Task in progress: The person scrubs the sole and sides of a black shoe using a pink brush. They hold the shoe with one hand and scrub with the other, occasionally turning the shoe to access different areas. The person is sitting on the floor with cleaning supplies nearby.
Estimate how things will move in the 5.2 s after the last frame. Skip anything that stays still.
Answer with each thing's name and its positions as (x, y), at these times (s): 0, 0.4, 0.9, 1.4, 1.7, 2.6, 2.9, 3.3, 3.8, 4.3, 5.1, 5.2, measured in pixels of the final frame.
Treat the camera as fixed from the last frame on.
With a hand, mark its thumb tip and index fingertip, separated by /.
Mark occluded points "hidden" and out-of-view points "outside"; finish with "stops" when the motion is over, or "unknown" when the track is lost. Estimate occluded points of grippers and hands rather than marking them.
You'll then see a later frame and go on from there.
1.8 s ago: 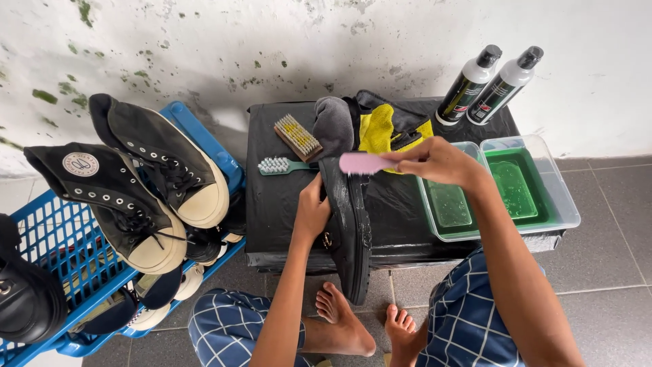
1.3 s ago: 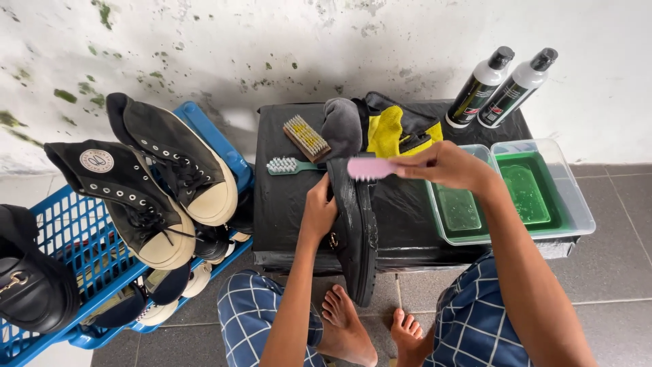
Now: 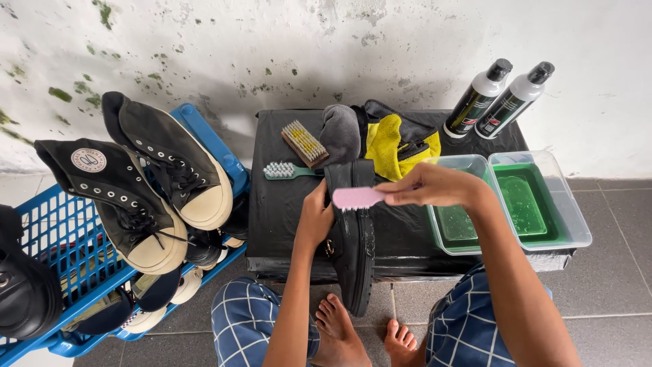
pink scrub brush: (379, 195) (389, 178) (389, 181) (383, 170) (390, 168) (395, 191) (391, 207) (359, 197) (354, 181) (380, 172) (370, 202) (380, 168)
right hand: (388, 202)/(383, 197) (396, 186)/(390, 179) (398, 190)/(389, 176) (388, 180)/(384, 178) (397, 180)/(392, 175) (405, 198)/(401, 199) (399, 207)/(394, 206) (364, 201)/(359, 193) (355, 186)/(349, 180) (387, 181)/(384, 178) (378, 207)/(369, 200) (386, 176)/(382, 164)

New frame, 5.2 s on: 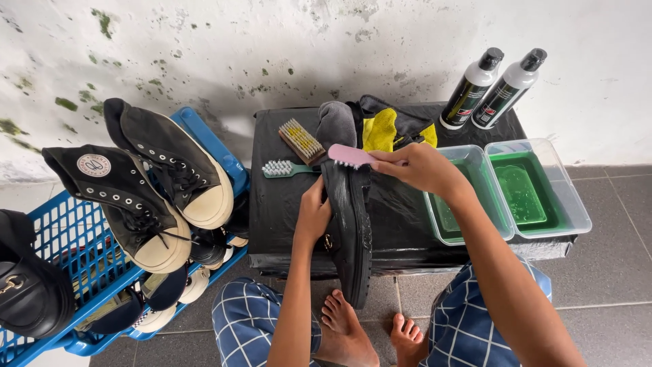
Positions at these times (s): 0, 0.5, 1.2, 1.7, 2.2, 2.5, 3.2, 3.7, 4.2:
pink scrub brush: (373, 161) (395, 142) (369, 170) (364, 182) (379, 163) (386, 163) (394, 139) (408, 150) (402, 171)
black leather loafer with chunky sole: (348, 231) (347, 230) (345, 228) (344, 227) (345, 229) (345, 230) (351, 225) (347, 200) (352, 191)
left hand: (337, 185)/(331, 163) (335, 183)/(333, 164) (331, 183)/(329, 165) (332, 185)/(328, 167) (333, 180)/(330, 164) (328, 183)/(327, 168) (367, 247)/(324, 184) (337, 215)/(280, 197) (358, 220)/(283, 191)
right hand: (378, 168)/(375, 157) (405, 146)/(399, 134) (377, 179)/(366, 168) (374, 189)/(362, 175) (387, 183)/(378, 162) (401, 178)/(386, 159) (404, 159)/(407, 158) (397, 186)/(406, 189) (381, 231)/(404, 212)

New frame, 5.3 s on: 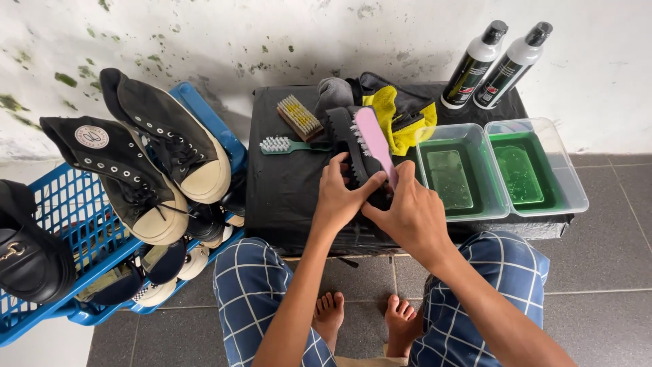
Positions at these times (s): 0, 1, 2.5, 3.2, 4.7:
pink scrub brush: (382, 150) (400, 124) (467, 154) (393, 142) (390, 162)
black leather loafer with chunky sole: (360, 173) (364, 182) stops
left hand: (385, 173)/(348, 153) (360, 162)/(344, 168) (330, 135)/(324, 127) (343, 131)/(335, 114) (338, 132)/(333, 111)
right hand: (370, 196)/(397, 184) (383, 172)/(403, 159) (465, 163)/(473, 151) (400, 147)/(394, 135) (400, 165)/(392, 160)

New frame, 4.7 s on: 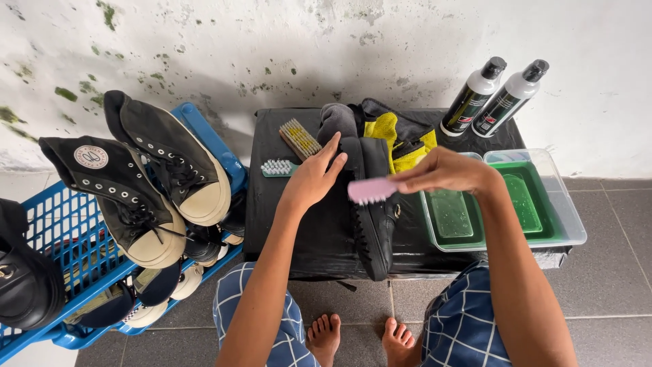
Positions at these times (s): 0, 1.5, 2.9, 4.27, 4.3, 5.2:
pink scrub brush: (393, 186) (398, 154) (389, 147) (398, 180) (401, 169) (400, 185)
left hand: (343, 155)/(337, 133) (340, 180)/(336, 136) (349, 176)/(340, 135) (345, 173)/(343, 136) (346, 173)/(342, 136) (340, 172)/(338, 138)
right hand: (403, 189)/(395, 184) (401, 164)/(400, 147) (391, 155)/(388, 141) (407, 180)/(401, 172) (408, 175)/(404, 170) (410, 194)/(403, 183)

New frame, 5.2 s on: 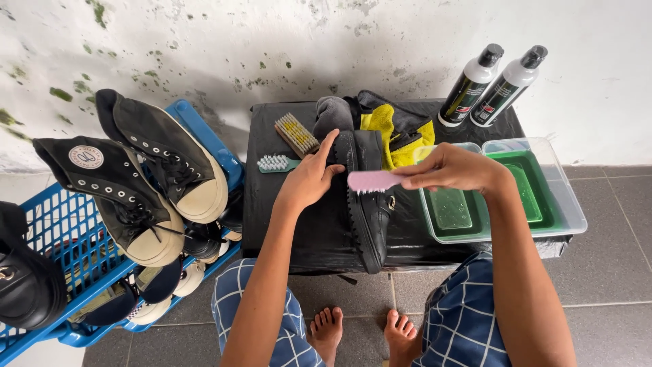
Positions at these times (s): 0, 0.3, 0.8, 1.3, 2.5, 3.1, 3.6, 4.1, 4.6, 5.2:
pink scrub brush: (394, 178) (397, 178) (402, 147) (396, 191) (390, 152) (389, 150) (384, 184) (382, 194) (390, 190) (408, 174)
right hand: (404, 188)/(398, 176) (408, 186)/(399, 175) (405, 160)/(401, 148) (406, 195)/(396, 184) (397, 165)/(393, 155) (391, 160)/(387, 138) (383, 194)/(375, 191) (377, 200)/(371, 197) (381, 193)/(372, 190) (413, 184)/(394, 147)

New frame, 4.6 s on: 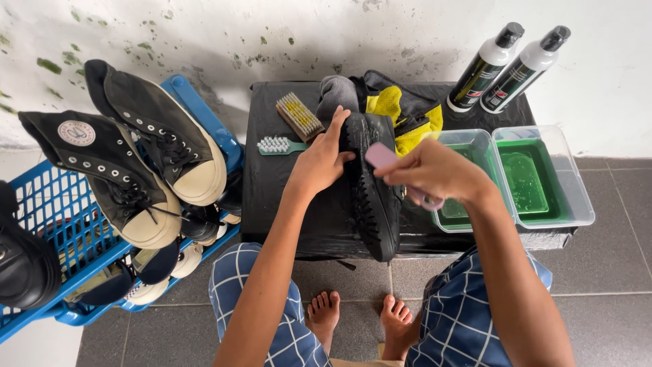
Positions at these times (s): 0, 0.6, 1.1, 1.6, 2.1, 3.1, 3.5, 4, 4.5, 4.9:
pink scrub brush: (402, 176) (422, 160) (414, 144) (415, 133) (416, 126) (414, 133) (414, 138) (415, 126) (414, 143) (414, 134)
right hand: (393, 180)/(383, 177) (428, 171)/(408, 131) (432, 153)/(423, 140) (419, 133)/(415, 139) (420, 121)/(419, 141) (418, 131)/(419, 146) (418, 124)/(413, 138) (423, 113)/(417, 135) (417, 133)/(410, 140) (418, 124)/(406, 129)

